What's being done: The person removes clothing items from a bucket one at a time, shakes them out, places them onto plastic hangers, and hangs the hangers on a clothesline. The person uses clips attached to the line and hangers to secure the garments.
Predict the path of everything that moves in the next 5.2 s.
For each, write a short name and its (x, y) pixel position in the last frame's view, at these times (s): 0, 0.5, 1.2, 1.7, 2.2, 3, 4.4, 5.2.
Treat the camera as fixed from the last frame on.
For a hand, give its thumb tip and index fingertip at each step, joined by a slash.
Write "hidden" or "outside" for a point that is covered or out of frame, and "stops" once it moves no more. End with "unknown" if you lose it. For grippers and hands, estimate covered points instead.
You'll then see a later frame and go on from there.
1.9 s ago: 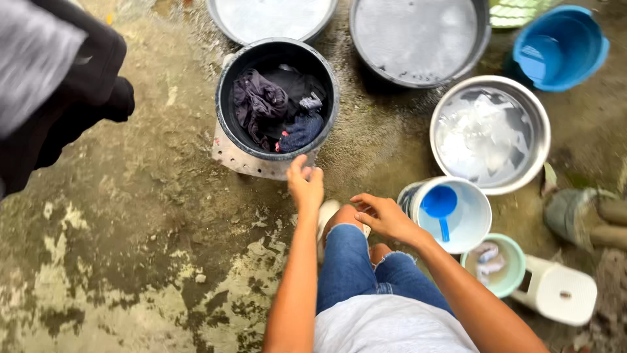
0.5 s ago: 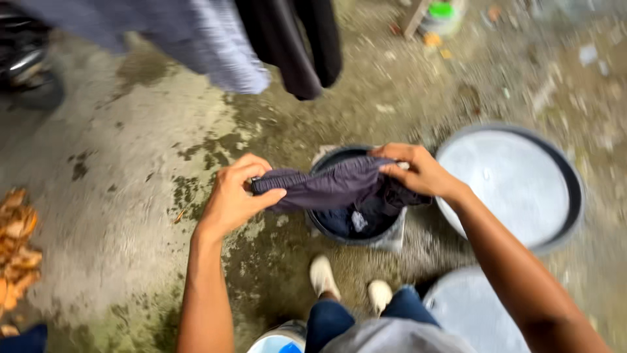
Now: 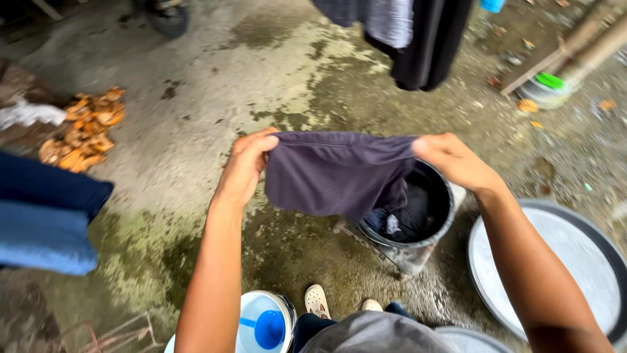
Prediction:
dark purple shorts: (335, 172) (291, 216) (282, 208) (237, 252) (73, 310) (32, 310) (242, 238) (281, 177)
blue plastic hanger: hidden hidden hidden outside outside outside (175, 231) (211, 80)
left hand: (272, 137)/(284, 136) (217, 175)/(198, 201) (158, 243)/(172, 230) (107, 282)/(100, 256) outside outside (125, 285)/(126, 266) (172, 119)/(165, 112)
right hand: (413, 146)/(415, 159) (364, 216)/(356, 211) (359, 145)/(353, 138) (284, 189)/(271, 183) outside unknown

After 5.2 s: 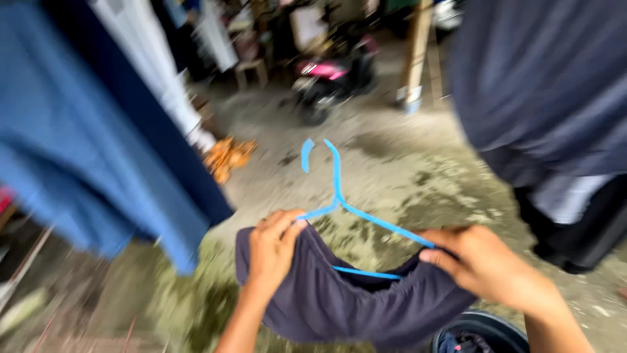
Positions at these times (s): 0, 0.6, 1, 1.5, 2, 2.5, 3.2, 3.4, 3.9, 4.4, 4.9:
dark purple shorts: (353, 304) (552, 196) (626, 48) (429, 43) (429, 43) (429, 43) (446, 83) (463, 82) (458, 76) (465, 77) (474, 82)
blue plastic hanger: (343, 211) (543, 42) outside outside stops
left hand: (302, 222)/(299, 214) (486, 72)/(465, 28) (519, 64)/(518, 14) (437, 65)/(432, 24) (355, 53)/(348, 16) (388, 95)/(393, 64) (454, 43)/(455, 19) (451, 45)/(452, 31) (467, 12)/outside (484, 17)/(480, 0) (466, 5)/outside
right hand: (417, 257)/(409, 232) outside outside outside outside outside outside (490, 7)/outside outside outside outside

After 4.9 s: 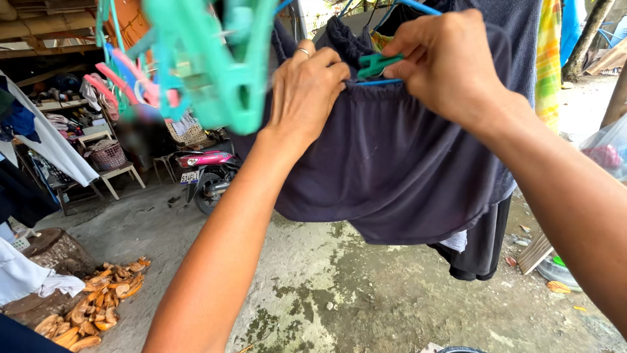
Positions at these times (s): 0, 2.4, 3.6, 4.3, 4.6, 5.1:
dark purple shorts: (382, 157) (380, 170) (385, 176) (298, 252) stops
teal hanger with clips: (186, 59) (229, 34) (219, 42) hidden hidden hidden
left hand: (339, 85)/(343, 76) (310, 29)/outside (309, 48)/(283, 16) (382, 264)/(369, 251) outside outside
right hand: (390, 67)/(389, 49) outside outside (544, 262)/(538, 251) outside outside

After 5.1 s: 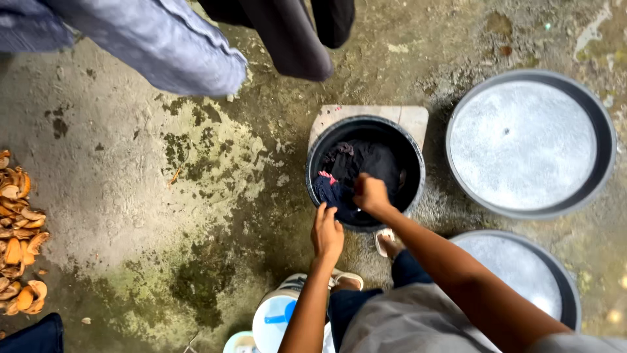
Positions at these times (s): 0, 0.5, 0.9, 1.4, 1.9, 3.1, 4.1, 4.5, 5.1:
navy shirt with red sleeves: (333, 194) (332, 198) (306, 205) (218, 261) outside outside outside outside outside
left hand: (337, 220)/(334, 208) (317, 201)/(324, 191) (260, 242)/(258, 234) (136, 312)/(116, 316) outside/(201, 344) outside outside outside outside
right hand: (358, 198)/(360, 189) (376, 201)/(374, 193) (334, 155)/(325, 160) (283, 249)/(287, 237) (182, 329)/(176, 321) outside unknown

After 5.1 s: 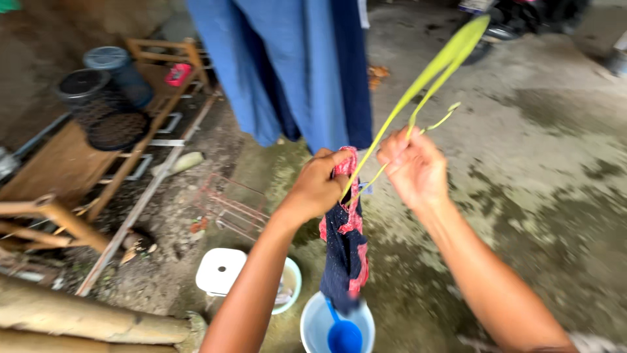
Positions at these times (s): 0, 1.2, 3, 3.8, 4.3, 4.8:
navy shirt with red sleeves: (345, 235) (530, 300) outside outside stops
yellow-green hanger: (416, 113) (602, 234) hidden hidden hidden hidden
left hand: (339, 173)/(347, 150) (515, 227)/(520, 206) outside outside outside outside
right hand: (414, 131)/(406, 148) (615, 229)/(617, 247) unknown

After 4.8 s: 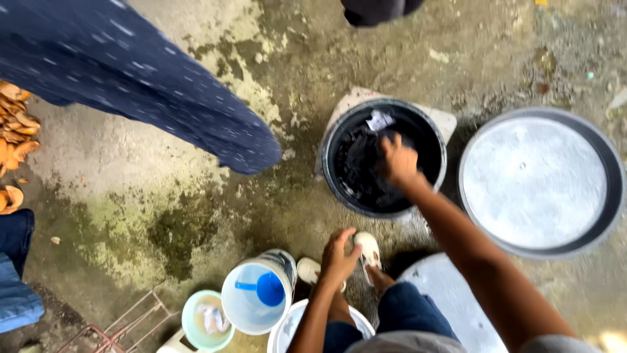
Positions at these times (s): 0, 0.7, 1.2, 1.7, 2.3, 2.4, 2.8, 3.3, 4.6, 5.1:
black denim shorts: (370, 169) (384, 175) (420, 197) (387, 207) (250, 293) (231, 296) (215, 299) outside outside outside
left hand: (360, 247)/(353, 230) (367, 237)/(361, 221) (384, 236)/(340, 193) (340, 187)/(331, 175) (117, 313)/(115, 306) (96, 333)/(86, 321) (122, 352)/(106, 350) outside unknown
right hand: (380, 173)/(384, 142) (427, 180)/(408, 169) (477, 175)/(458, 150) (434, 174)/(438, 164) (373, 197)/(364, 189) (355, 182)/(344, 175) (309, 182)/(294, 176) (221, 233)/(189, 235) unknown

